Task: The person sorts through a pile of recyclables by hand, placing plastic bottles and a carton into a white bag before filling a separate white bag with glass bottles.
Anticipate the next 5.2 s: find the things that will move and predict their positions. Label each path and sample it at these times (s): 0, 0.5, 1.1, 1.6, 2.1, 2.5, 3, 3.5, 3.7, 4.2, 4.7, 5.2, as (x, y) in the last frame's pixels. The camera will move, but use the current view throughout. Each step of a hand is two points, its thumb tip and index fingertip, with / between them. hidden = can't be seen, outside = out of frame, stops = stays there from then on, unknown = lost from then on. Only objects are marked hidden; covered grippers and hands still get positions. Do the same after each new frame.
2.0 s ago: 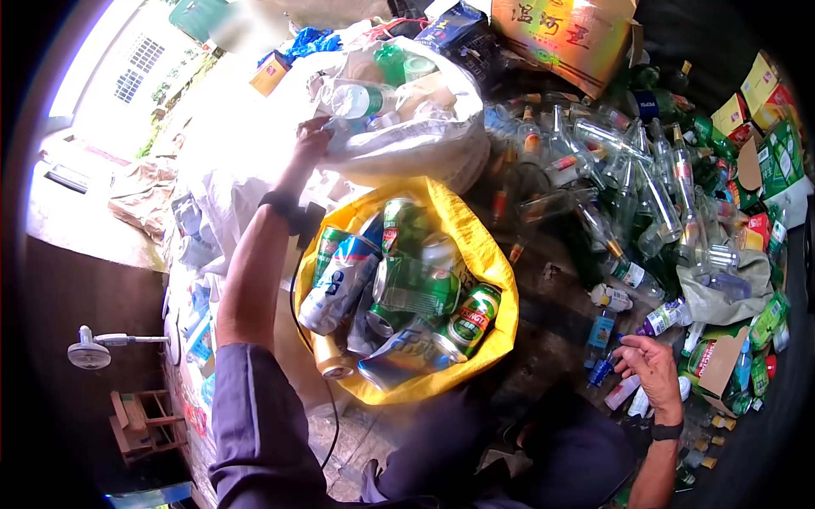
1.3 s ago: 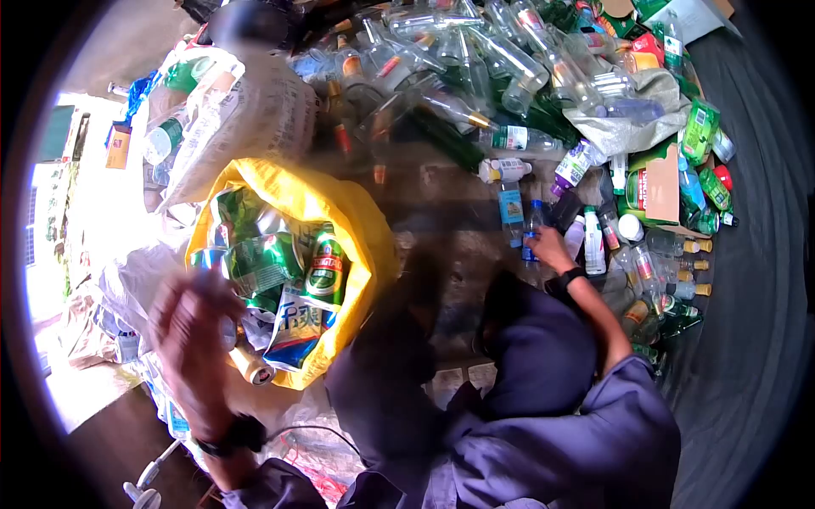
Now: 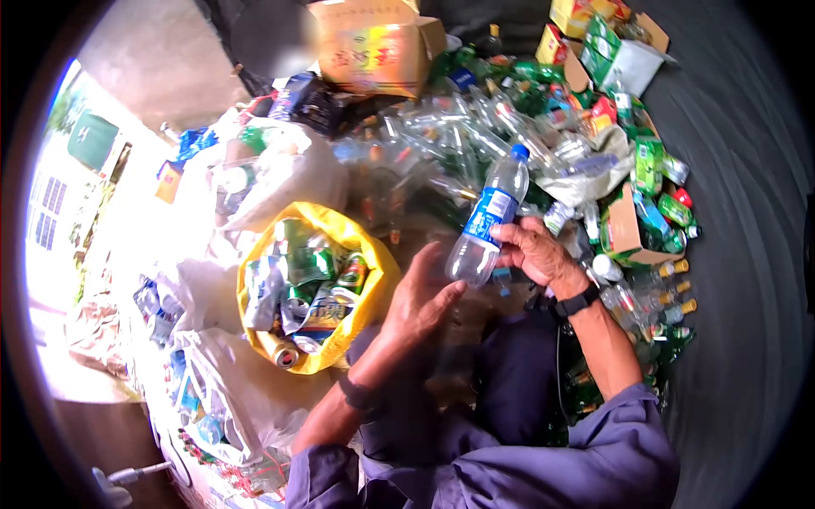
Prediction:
clear Pepsi bottle with blue label: (489, 216) (446, 248) (408, 319) (423, 273) (434, 273) (429, 275) (431, 273) (437, 279) (433, 279) (432, 280) (419, 281) (419, 286)
left hand: (464, 283)/(436, 240) (433, 309)/(410, 257) (362, 376)/(315, 300) (363, 272)/(363, 265) (418, 308)/(369, 244) (367, 280)/(370, 286) (400, 318)/(369, 258) (356, 285)/(366, 290) (342, 290)/(360, 294) (360, 307)/(363, 298) (335, 289)/(364, 307) (380, 327)/(355, 279)
right hand: (499, 224)/(483, 222) (466, 234)/(457, 225) (477, 240)/(477, 277) (489, 247)/(494, 222) (488, 257)/(485, 232) (494, 233)/(492, 228) (483, 231)/(483, 214) (502, 223)/(492, 240) (505, 224)/(495, 238) (511, 230)/(495, 236) (499, 240)/(486, 219) (491, 227)/(490, 250)

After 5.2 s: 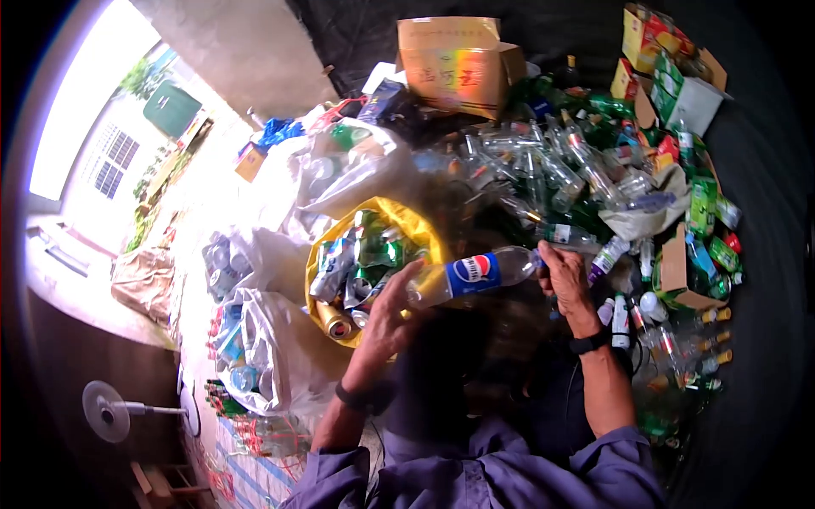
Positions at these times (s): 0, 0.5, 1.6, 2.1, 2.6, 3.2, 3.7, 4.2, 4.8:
clear Pepsi bottle with blue label: (472, 275) (478, 278) (311, 145) (351, 133) stops
left hand: (433, 305)/(420, 261) (425, 313)/(427, 279) (309, 155)/(285, 146) (351, 149)/(340, 134) (375, 141)/(361, 127) (485, 189)/(487, 179) (531, 242)/(536, 240) (499, 225)/(506, 232) (530, 248)/(530, 252)
right hand: (543, 239)/(540, 260) (540, 235)/(543, 253) (509, 261)/(501, 269) (512, 271)/(508, 272) (515, 278)/(510, 276) (619, 242)/(604, 238) (596, 297)/(593, 303) (549, 312)/(556, 318) (576, 300)/(581, 307)

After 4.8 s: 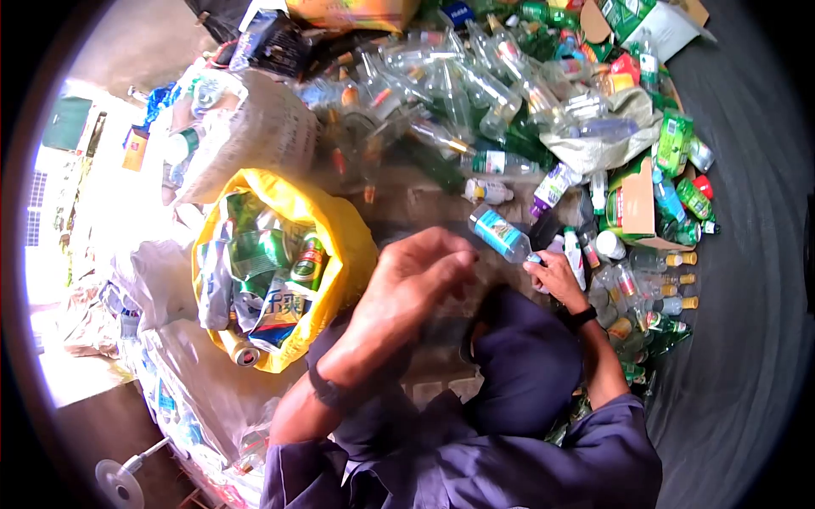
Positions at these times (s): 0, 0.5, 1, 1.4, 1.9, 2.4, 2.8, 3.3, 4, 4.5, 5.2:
clear bottle with light-blue label: (499, 234) (500, 260) (418, 277) (398, 270) (408, 282) (397, 273) (409, 271) (426, 287) (416, 298) (421, 301) (406, 312)
left hand: (470, 253)/(471, 254) (468, 295)/(453, 216) (402, 346)/(367, 259) (348, 266)/(368, 267) (418, 340)/(376, 254) (379, 303)/(364, 255) (400, 310)/(378, 271) (438, 349)/(386, 257) (369, 327)/(366, 295) (390, 368)/(357, 285) (368, 381)/(337, 293)
right hand: (527, 261)/(533, 267) (594, 268)/(579, 278) (526, 251)/(509, 276) (490, 265)/(498, 245) (506, 248)/(495, 280) (486, 260)/(490, 257) (494, 244)/(493, 253) (523, 245)/(508, 277) (522, 264)/(502, 261) (520, 247)/(505, 283) (507, 256)/(480, 273)

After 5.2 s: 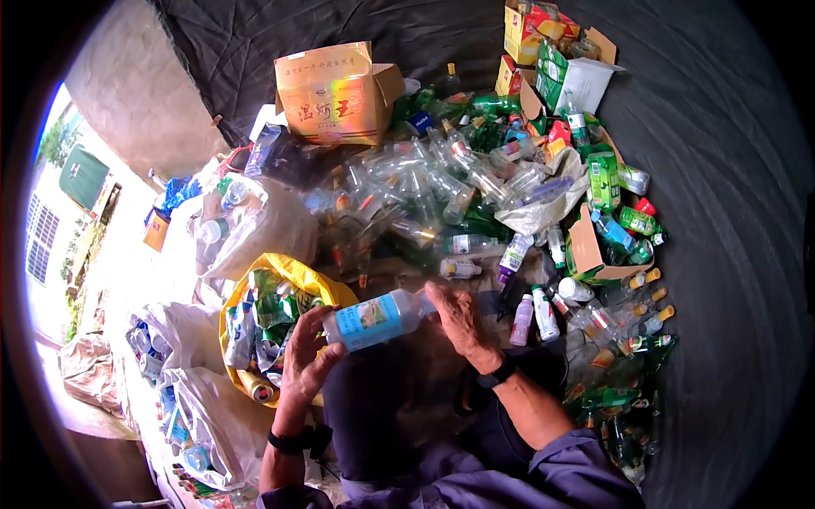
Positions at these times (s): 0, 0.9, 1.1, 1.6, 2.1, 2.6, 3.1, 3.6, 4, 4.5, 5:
clear bottle with light-blue label: (373, 321) (365, 330) (306, 301) (193, 201) (221, 207) stops
left hand: (344, 345)/(331, 304) (326, 360)/(322, 324) (295, 335)/(274, 296) (194, 207)/(176, 194) (216, 215)/(207, 204) (206, 256)/(205, 248) (307, 408)/(308, 399) (312, 417)/(297, 403) (336, 433)/(335, 427) (331, 432)/(332, 427) (329, 413)/(332, 408)
right hand: (431, 280)/(421, 298) (407, 288)/(410, 316) (400, 294)/(392, 317) (401, 315)/(397, 326) (398, 313)/(396, 317) (396, 333)/(394, 329) (402, 323)/(402, 325) (413, 322)/(413, 325) (428, 313)/(429, 320) (550, 296)/(538, 294) (542, 331)/(544, 323)

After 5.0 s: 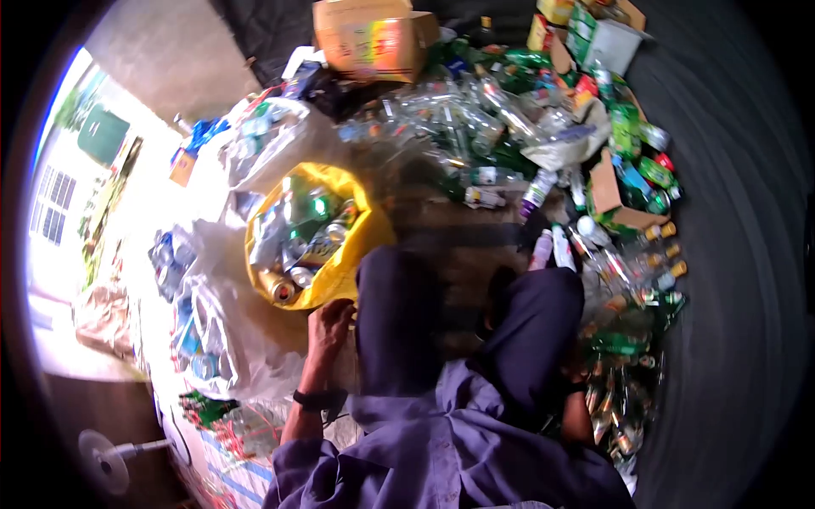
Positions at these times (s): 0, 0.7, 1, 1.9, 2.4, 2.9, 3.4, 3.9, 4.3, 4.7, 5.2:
off-white woven sack: (569, 144) (569, 144) (569, 144) (568, 147) (572, 148) (568, 151) (568, 168) (571, 166) (566, 166) (562, 163) (568, 147)
left hand: (349, 304)/(352, 302) (416, 218)/(416, 210) (480, 220)/(478, 212) (513, 247)/(517, 237) (489, 225)/(495, 211) (494, 236)/(498, 230) (493, 245)/(498, 238) (489, 247)/(492, 240) (490, 258)/(495, 251) stops
right hand: (561, 243)/(564, 237) (534, 352)/(534, 349) (530, 353)/(528, 352) (561, 161)/(563, 159) (561, 151)/(564, 152) (552, 167)/(550, 167) (560, 203)/(558, 204) (560, 208)/(559, 205) (557, 204)/(555, 206) (556, 205)/(556, 205) (575, 168)/(572, 168)

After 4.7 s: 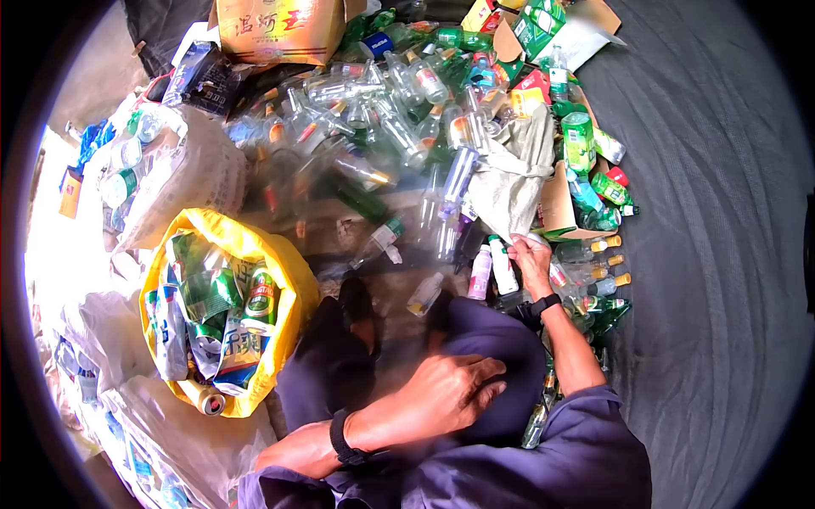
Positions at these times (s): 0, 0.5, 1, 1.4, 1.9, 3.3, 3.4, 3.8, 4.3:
off-white woven sack: (513, 178) (528, 161) (517, 137) (519, 189) (532, 146) (541, 196) (533, 198) (530, 180) (514, 140)
right hand: (514, 238)/(511, 234) (544, 201)/(538, 197) (533, 141)/(530, 149) (550, 247)/(549, 259) (568, 136)/(566, 134) (582, 225)/(575, 215) (566, 236)/(560, 228) (575, 162)/(575, 164) (496, 150)/(492, 154)

